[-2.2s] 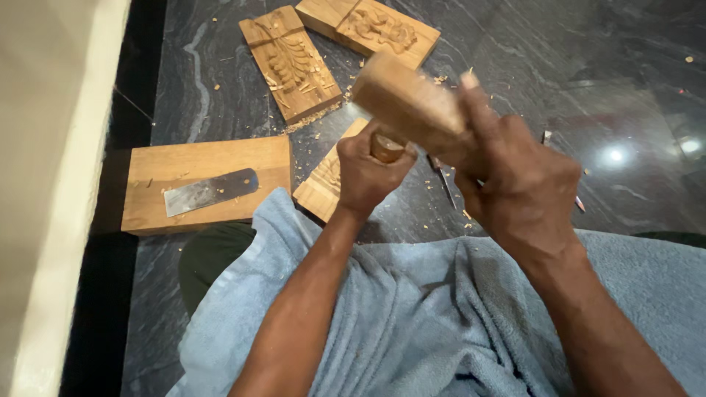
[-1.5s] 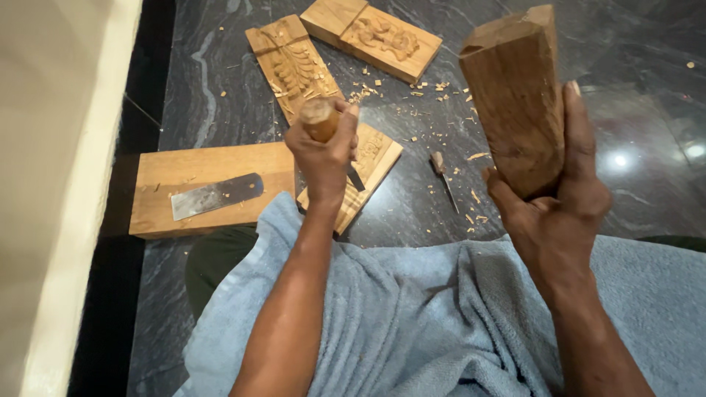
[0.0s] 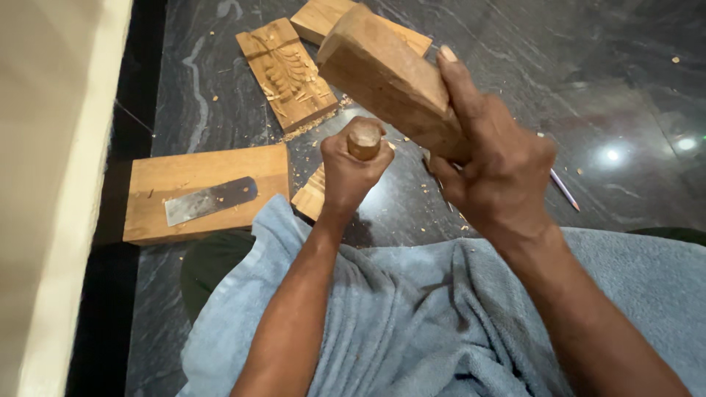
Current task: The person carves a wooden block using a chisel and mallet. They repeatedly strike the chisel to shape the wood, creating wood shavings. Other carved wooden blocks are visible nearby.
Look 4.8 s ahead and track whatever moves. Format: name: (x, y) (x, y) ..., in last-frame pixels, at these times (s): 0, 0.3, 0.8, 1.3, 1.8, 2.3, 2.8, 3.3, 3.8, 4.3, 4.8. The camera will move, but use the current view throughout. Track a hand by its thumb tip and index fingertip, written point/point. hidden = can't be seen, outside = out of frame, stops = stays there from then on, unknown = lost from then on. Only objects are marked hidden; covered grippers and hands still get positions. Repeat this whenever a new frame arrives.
wooden-handled chisel: (363, 149) (331, 142) (349, 131) (355, 142) (361, 144) (357, 147) (305, 128) (427, 175) (433, 194) (432, 189) (429, 186)
wooden block mallet: (399, 88) (465, 117) (502, 150) (496, 157) (491, 154) (420, 66) (488, 164) (522, 155) (597, 138) (594, 144) (591, 148)
left hand: (385, 143)/(380, 142) (348, 109)/(347, 108) (388, 117)/(370, 100) (394, 130)/(383, 135) (399, 136)/(388, 143) (384, 145)/(380, 145) (326, 96)/(320, 76) (467, 166)/(457, 119) (481, 189)/(464, 178) (478, 183)/(463, 175) (477, 173)/(460, 171)
right hand: (426, 145)/(445, 52) (464, 180)/(507, 97) (478, 205)/(530, 140) (475, 208)/(520, 142) (469, 209)/(520, 137) (423, 135)/(437, 47) (457, 210)/(495, 153) (485, 188)/(508, 167) (544, 172)/(580, 155) (553, 175)/(584, 160) (551, 186)/(576, 175)

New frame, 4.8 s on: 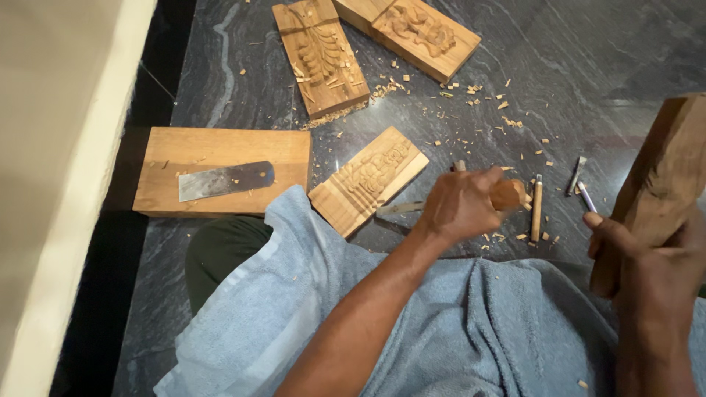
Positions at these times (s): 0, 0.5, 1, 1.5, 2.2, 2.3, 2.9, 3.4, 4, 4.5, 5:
wooden-handled chisel: (457, 201) (455, 195) (454, 196) (449, 178) (479, 227) (470, 225) (449, 202) (455, 180) (416, 137) (469, 174) (389, 129)
wooden block mallet: (651, 190) (550, 211) (554, 215) (556, 197) (604, 205) (608, 203) (611, 200) (585, 200) (590, 203) (605, 196) (627, 207)
left hand: (512, 195)/(494, 190) (491, 195)/(492, 181) (491, 191)/(492, 179) (483, 167)/(478, 153) (532, 223)/(542, 233) (520, 226)/(524, 227) (480, 199)/(483, 190) (513, 191)/(515, 165) (470, 134)/(455, 89) (506, 175)/(513, 139) (426, 114)/(422, 101)
right hand: (595, 223)/(627, 216) (527, 256)/(558, 212) (531, 257)/(553, 217) (526, 242)/(562, 196) (562, 238)/(585, 211) (560, 235)/(585, 213) (557, 239)/(595, 209) (549, 245)/(571, 209) (548, 242)/(575, 215) (555, 232)/(584, 209) (573, 235)/(599, 219)

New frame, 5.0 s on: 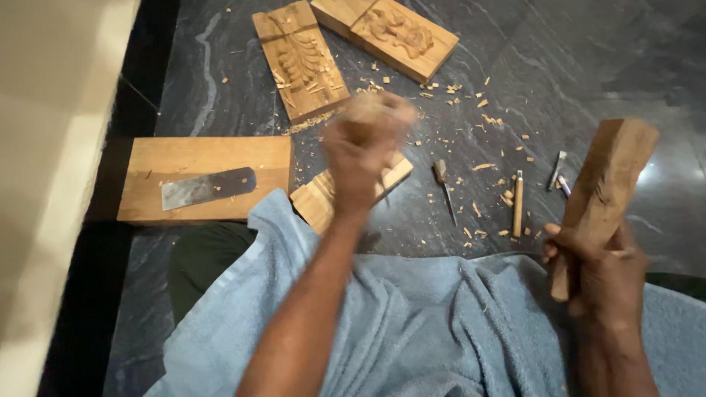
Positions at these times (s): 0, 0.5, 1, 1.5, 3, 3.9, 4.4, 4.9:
wooden-handled chisel: (366, 135) (306, 159) (320, 166) (338, 162) (342, 160) (351, 159) (361, 163) (350, 175)
wooden block mallet: (601, 201) (575, 197) (563, 195) (526, 145) (551, 131) (504, 132) (428, 99) (388, 143)
left hand: (400, 119)/(396, 107) (321, 119)/(315, 121) (335, 134)/(335, 132) (365, 144)/(365, 140) (371, 137)/(364, 138) (381, 142)/(375, 142) (385, 154)/(381, 149) (380, 164)/(377, 160)
right hand: (552, 230)/(577, 213) (532, 232)/(550, 209) (520, 238)/(556, 200) (494, 218)/(583, 135) (496, 197)/(617, 131) (471, 207)/(574, 133) (460, 167)/(504, 93) (431, 178)/(435, 120)

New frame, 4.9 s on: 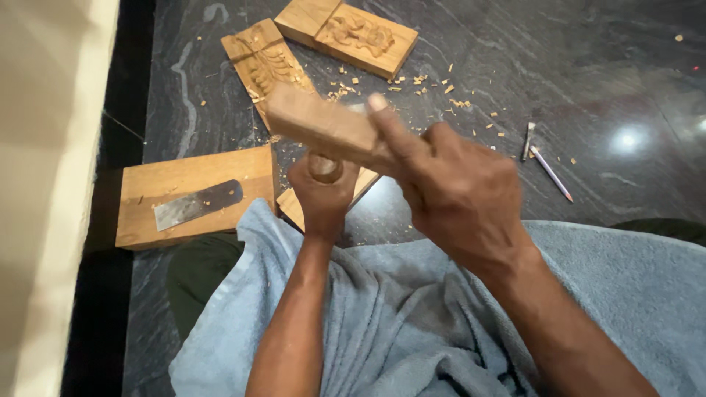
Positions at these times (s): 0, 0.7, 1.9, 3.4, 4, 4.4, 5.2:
wooden-handled chisel: (325, 172) (298, 164) (411, 177) (418, 184) (414, 183) (410, 181) (427, 187)
wooden block mallet: (342, 132) (470, 95) (551, 155) (504, 184) (500, 186) (489, 186) (522, 174)
left hand: (352, 158)/(349, 154) (315, 140)/(311, 131) (456, 169)/(438, 149) (442, 178)/(442, 167) (441, 175)/(444, 160) (441, 166)/(442, 157) (477, 169)/(493, 181)
right hand: (391, 160)/(377, 103) (451, 170)/(528, 81) (506, 205)/(539, 175) (483, 231)/(524, 177) (477, 225)/(505, 184) (469, 229)/(482, 191) (496, 209)/(508, 187)

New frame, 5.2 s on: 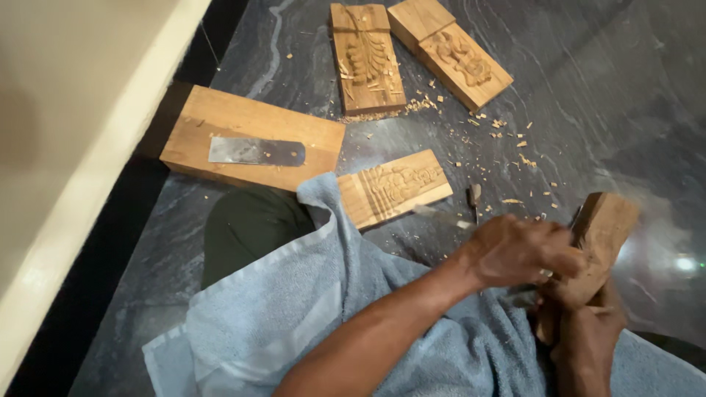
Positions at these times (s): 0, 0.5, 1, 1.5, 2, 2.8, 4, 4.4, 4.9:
wooden-handled chisel: (496, 235) (470, 224) (470, 224) (395, 93) (387, 127) (407, 166) (431, 169) (413, 154) (407, 160)
wooden block mallet: (590, 259) (594, 261) (565, 261) (583, 269) (554, 271) (556, 267) (511, 157) (563, 176) (623, 179)
left hand: (558, 240)/(568, 256) (511, 221)/(502, 227) (511, 221)/(511, 215) (408, 70)/(387, 41) (395, 98)/(388, 85) (441, 144)/(432, 147) (465, 164)/(456, 155) (445, 140)/(443, 132) (437, 147)/(433, 143)
right hand: (551, 281)/(568, 265) (549, 282)/(573, 267) (526, 282)/(564, 258) (530, 289)/(553, 263) (511, 292)/(536, 261) (509, 292)/(543, 256) (502, 219)/(521, 136) (512, 237)/(588, 161) (533, 233)/(652, 170)

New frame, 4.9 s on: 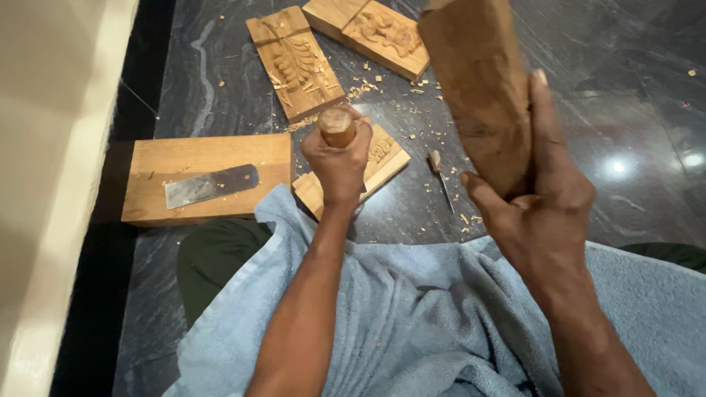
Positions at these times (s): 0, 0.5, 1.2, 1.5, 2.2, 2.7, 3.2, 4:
wooden-handled chisel: (341, 141) (371, 144) (293, 142) (326, 146) (326, 149) (514, 216) (291, 94) (352, 122)
wooden block mallet: (483, 99) (402, 108) (439, 222) (427, 224) stops
left hand: (366, 120)/(359, 117) (401, 136)/(387, 133) (241, 84)/(256, 94) (275, 85)/(287, 99) (278, 87)/(291, 96) (540, 232)/(544, 164) (324, 66)/(305, 47) (378, 93)/(376, 87)
right hand: (467, 177)/(543, 81) (445, 184)/(451, 98) (436, 241)/(462, 199) (419, 185)/(408, 178) (422, 190)/(428, 191) (469, 211)/(490, 180) (396, 210)/(405, 172) (448, 177)/(476, 130)

